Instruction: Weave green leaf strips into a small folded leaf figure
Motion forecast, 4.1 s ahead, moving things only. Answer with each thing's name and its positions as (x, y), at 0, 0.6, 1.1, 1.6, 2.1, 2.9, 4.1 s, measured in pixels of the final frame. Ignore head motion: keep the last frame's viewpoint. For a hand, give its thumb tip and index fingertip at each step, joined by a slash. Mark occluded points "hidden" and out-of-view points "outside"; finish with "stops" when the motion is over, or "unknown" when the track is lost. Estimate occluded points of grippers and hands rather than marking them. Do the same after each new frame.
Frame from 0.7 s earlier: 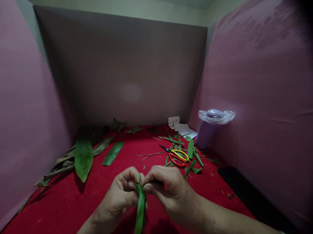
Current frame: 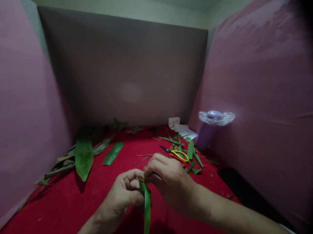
woven green leaf figure: (146, 192) (147, 195) (146, 195) (144, 191) (146, 190) (146, 191) (128, 199)
left hand: (150, 199)/(147, 185) (149, 202)/(143, 188) (149, 205)/(145, 193) (145, 199)/(141, 187) (146, 200)/(144, 188) (147, 200)/(145, 188) (132, 178)/(132, 194)
right hand: (149, 174)/(146, 181) (151, 169)/(148, 173) (148, 169)/(145, 174) (159, 177)/(158, 181) (155, 185)/(151, 189) (150, 182)/(152, 189) (149, 180)/(140, 180)

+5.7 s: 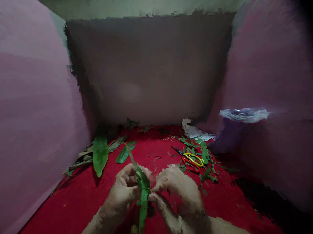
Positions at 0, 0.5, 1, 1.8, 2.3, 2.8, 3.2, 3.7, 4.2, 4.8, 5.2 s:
woven green leaf figure: (144, 189) (142, 185) (142, 189) (150, 204) (144, 199) (142, 201) (145, 201) (147, 198) (148, 197) (149, 192) (147, 189)
left hand: (148, 191)/(142, 177) (147, 190)/(141, 176) (146, 195)/(142, 185) (156, 233)/(152, 221) (151, 216)/(142, 193) (148, 208)/(144, 183) (150, 213)/(148, 184) (150, 214)/(147, 185) (151, 211)/(147, 184) (150, 203)/(146, 177) (147, 195)/(141, 177)
right hand: (153, 195)/(156, 204) (155, 195)/(148, 194) (153, 197)/(145, 194) (156, 188)/(142, 180) (155, 193)/(150, 195) (156, 197)/(150, 196) (153, 200)/(150, 207) (151, 196)/(156, 202) (149, 194)/(152, 200) (147, 188)/(150, 190) (154, 184)/(153, 187)

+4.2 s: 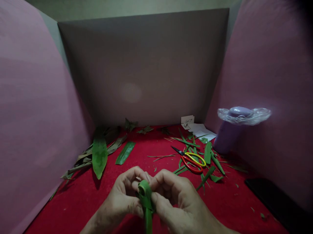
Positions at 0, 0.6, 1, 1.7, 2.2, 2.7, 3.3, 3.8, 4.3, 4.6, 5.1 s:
woven green leaf figure: (146, 198) (147, 193) (145, 189) (144, 187) (148, 195) (149, 198) (149, 194) (147, 190) (147, 191) (148, 191) (144, 187)
left hand: (149, 212)/(145, 185) (148, 204)/(144, 177) (145, 195)/(139, 178) (144, 196)/(140, 188) (149, 207)/(145, 196) (151, 207)/(149, 195) (151, 201)/(148, 180) (149, 195)/(146, 178) (150, 192)/(146, 164) (149, 195)/(144, 188) (145, 191)/(140, 183)
right hand: (147, 195)/(150, 200) (144, 189)/(148, 191) (150, 185)/(151, 188) (153, 185)/(152, 191) (149, 180)/(157, 196) (147, 184)/(159, 199) (149, 177)/(158, 192) (155, 179)/(151, 180) (151, 178)/(153, 168) (154, 176)/(159, 173) (158, 173)/(150, 173)

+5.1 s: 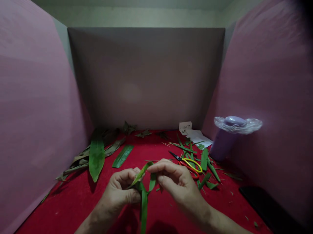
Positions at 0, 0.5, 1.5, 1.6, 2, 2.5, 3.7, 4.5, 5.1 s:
woven green leaf figure: (143, 190) (140, 190) (145, 199) (144, 199) (140, 198) (139, 198) (151, 204) (155, 208) (145, 193)
left hand: (144, 195)/(139, 186) (139, 190)/(135, 181) (148, 210)/(144, 193) (147, 210)/(142, 194) (142, 204)/(139, 191) (143, 204)/(138, 191) (154, 218)/(156, 187) (154, 230)/(150, 211) (145, 204)/(144, 192)
right hand: (156, 177)/(149, 176) (152, 188)/(152, 189) (150, 191)/(149, 195) (151, 189)/(148, 194) (159, 175)/(157, 180) (157, 179)/(154, 184) (159, 173)/(157, 168) (161, 172)/(158, 166) (158, 188)/(152, 190)

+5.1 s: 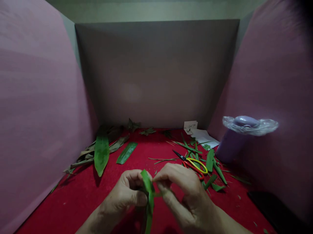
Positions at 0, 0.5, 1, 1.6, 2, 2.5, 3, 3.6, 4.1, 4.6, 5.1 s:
woven green leaf figure: (149, 191) (158, 198) (156, 197) (149, 190) (150, 190) (151, 190) (152, 190) (153, 190) (154, 192) stops
left hand: (149, 201)/(148, 189) (160, 209)/(160, 204) (157, 209)/(155, 202) (150, 204)/(149, 193) (150, 201)/(145, 193) (151, 198)/(149, 190) (154, 200)/(152, 194) (154, 200)/(157, 183) (156, 202)/(158, 179) (154, 201)/(156, 174) (153, 197)/(154, 165)
right hand: (163, 186)/(157, 188) (158, 176)/(156, 174) (166, 174)/(166, 179) (161, 183)/(155, 187) (164, 169)/(156, 190) (157, 179)/(155, 185) (158, 176)/(158, 182) (164, 179)/(159, 185) (164, 179)/(159, 186) (158, 187)/(158, 188) (158, 190)/(159, 194)

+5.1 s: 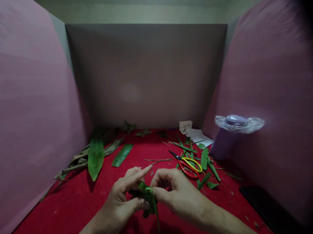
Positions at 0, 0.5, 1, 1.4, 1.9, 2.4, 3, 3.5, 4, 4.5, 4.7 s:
woven green leaf figure: (148, 196) (147, 193) (148, 193) (148, 195) (147, 194) (145, 192) (145, 193) (144, 192) (143, 190) (142, 191) (142, 192)
left hand: (148, 199)/(149, 166) (148, 200)/(146, 163) (147, 199)/(146, 163) (150, 204)/(149, 168) (148, 204)/(145, 186) (146, 202)/(143, 185) (144, 206)/(143, 185) (142, 200)/(141, 184) (143, 196)/(139, 183) (142, 203)/(139, 185) (141, 207)/(139, 188)
right hand: (153, 192)/(154, 196) (147, 185)/(155, 186) (146, 187)/(155, 186) (153, 188)/(154, 192) (150, 187)/(153, 191) (146, 183)/(150, 190) (148, 186)/(152, 195) (149, 177)/(153, 190) (147, 187)/(157, 199) (151, 195)/(162, 201) (151, 178)/(154, 183)

